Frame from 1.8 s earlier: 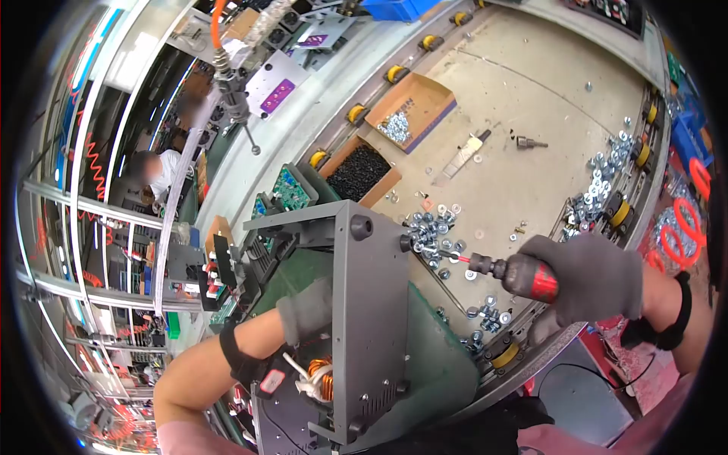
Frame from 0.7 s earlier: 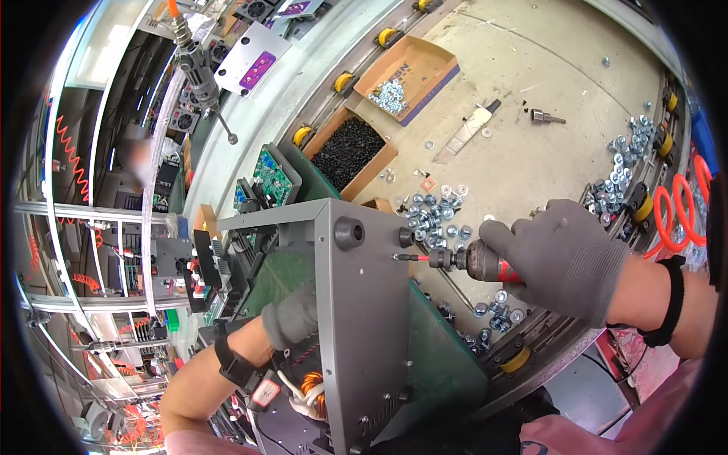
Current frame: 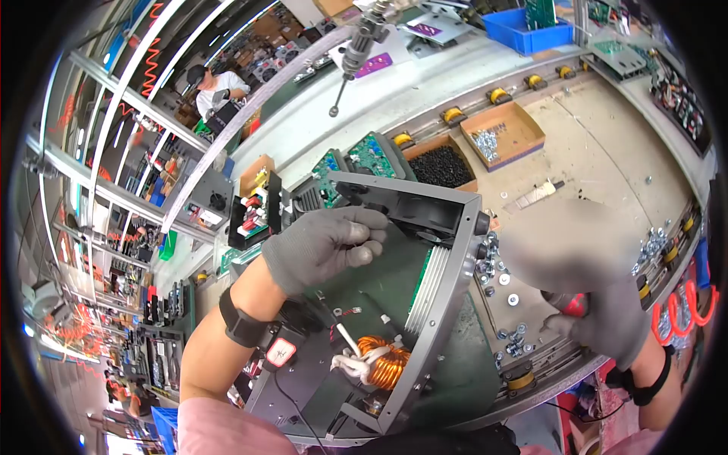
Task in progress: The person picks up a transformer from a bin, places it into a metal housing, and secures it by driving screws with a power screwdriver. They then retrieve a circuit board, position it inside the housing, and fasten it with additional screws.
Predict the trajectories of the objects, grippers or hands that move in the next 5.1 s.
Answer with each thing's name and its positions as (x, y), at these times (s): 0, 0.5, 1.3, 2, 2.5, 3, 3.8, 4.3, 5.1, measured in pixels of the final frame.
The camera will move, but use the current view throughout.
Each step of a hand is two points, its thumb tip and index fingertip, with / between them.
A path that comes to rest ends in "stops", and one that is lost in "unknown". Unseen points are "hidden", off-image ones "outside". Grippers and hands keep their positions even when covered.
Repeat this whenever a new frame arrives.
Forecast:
red power screwdriver: (566, 301) (530, 339) (554, 354) (523, 370) (512, 366) (519, 368) (504, 361) (499, 355) (554, 311)
left hand: (365, 228)/(380, 222) (420, 258)/(435, 274) (410, 284)/(404, 284) (396, 326)/(417, 310) (399, 329)/(421, 317) (400, 268)/(408, 263) (405, 300)/(422, 297) (409, 287)/(413, 298) (243, 231)/(241, 246)
right hand: (554, 325)/(567, 268) (513, 379)/(539, 317) (542, 402)/(557, 341) (531, 397)/(531, 353) (522, 384)/(524, 352) (521, 396)/(529, 352) (484, 395)/(513, 336) (484, 392)/(509, 332) (539, 340)/(556, 293)

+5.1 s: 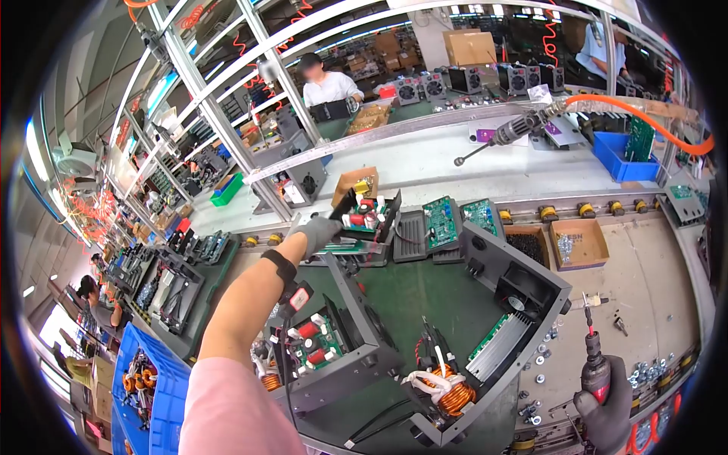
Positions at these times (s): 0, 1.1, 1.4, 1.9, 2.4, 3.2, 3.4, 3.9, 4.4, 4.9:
red power screwdriver: (595, 375) (594, 386) (587, 392) (586, 378) (572, 352) (571, 378) (565, 384) (573, 389) (552, 428) (554, 423)
circuit board with red capacitors: (364, 218) (459, 316) (477, 317) (471, 318) (462, 318) (511, 335) (511, 335) (511, 335) (469, 315) (468, 315)
left hand: (341, 226)/(330, 238) (457, 296)/(464, 292) (485, 301)/(487, 298) (476, 305)/(485, 296) (471, 286)/(471, 289) (517, 298)/(520, 290) (524, 309)/(525, 300) (528, 296)/(528, 299) (424, 314)/(458, 300) (407, 314)/(417, 305)
right hand: (580, 393)/(598, 364) (579, 424)/(599, 376) (579, 418)/(594, 374) (583, 406)/(595, 365) (587, 388)/(596, 356) (556, 403)/(585, 358) (551, 409)/(577, 366) (560, 413)/(586, 369) outside/(563, 413) (552, 445)/(566, 407)

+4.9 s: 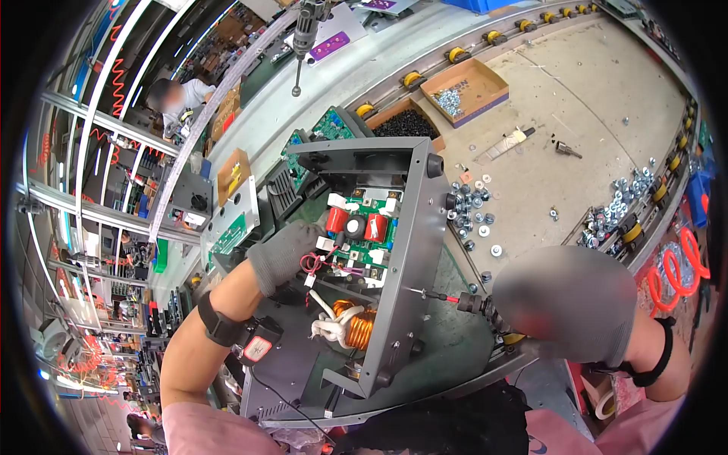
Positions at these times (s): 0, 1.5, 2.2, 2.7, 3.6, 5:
red power screwdriver: (518, 315) (534, 350) (624, 235) (613, 273) (480, 410) (142, 413)
circuit board with red capacitors: (357, 232) (539, 106) stops
gray metal housing with coil and board: (284, 364) (284, 364) (369, 297) (360, 275) (362, 305) (362, 305)
left hand: (302, 265)/(308, 251) (141, 317)/(151, 297) (331, 432)/(317, 401) (304, 361)/(295, 344) (297, 293)/(298, 290) (200, 318)/(231, 311)
right hand: (529, 344)/(523, 288) (537, 353)/(523, 319) (646, 196)/(651, 191) (637, 244)/(662, 244) (495, 444)/(532, 389) (127, 454)/(87, 408)

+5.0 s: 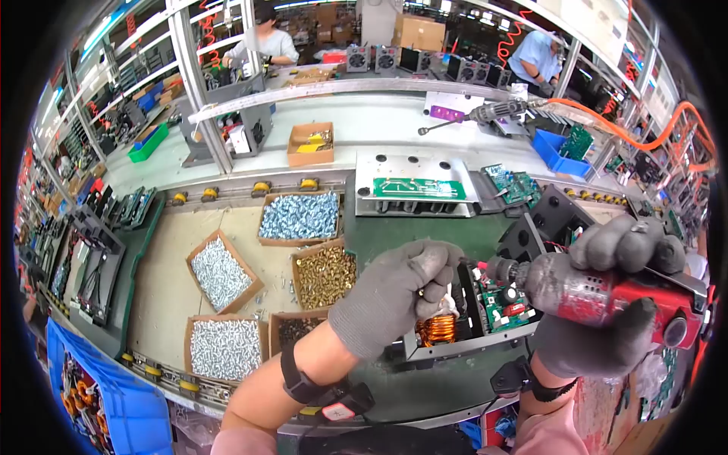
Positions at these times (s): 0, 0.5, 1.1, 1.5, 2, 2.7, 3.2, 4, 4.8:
red power screwdriver: (591, 296) (612, 296) (633, 288) (617, 286) (615, 283) (605, 287) (581, 272) (549, 269) (597, 280)
twisted red and black wire: hidden hidden (432, 230) (435, 351) (450, 245) (440, 258) stops
left hand: (442, 248)/(458, 261) (469, 266)/(464, 270) (454, 268)/(446, 275) (470, 315)/(456, 312) (466, 283)/(465, 273) (465, 323)/(464, 317) (458, 330)/(460, 323) (452, 262)/(462, 256) (490, 247)/(487, 253)
right hand: (651, 328)/(660, 240) (648, 329)/(666, 244) (663, 310)/(654, 277) (649, 296)/(637, 276) (641, 291)/(633, 269) (629, 291)/(627, 264) (586, 291)/(593, 250) (497, 285)/(508, 262) (607, 308)/(624, 252)

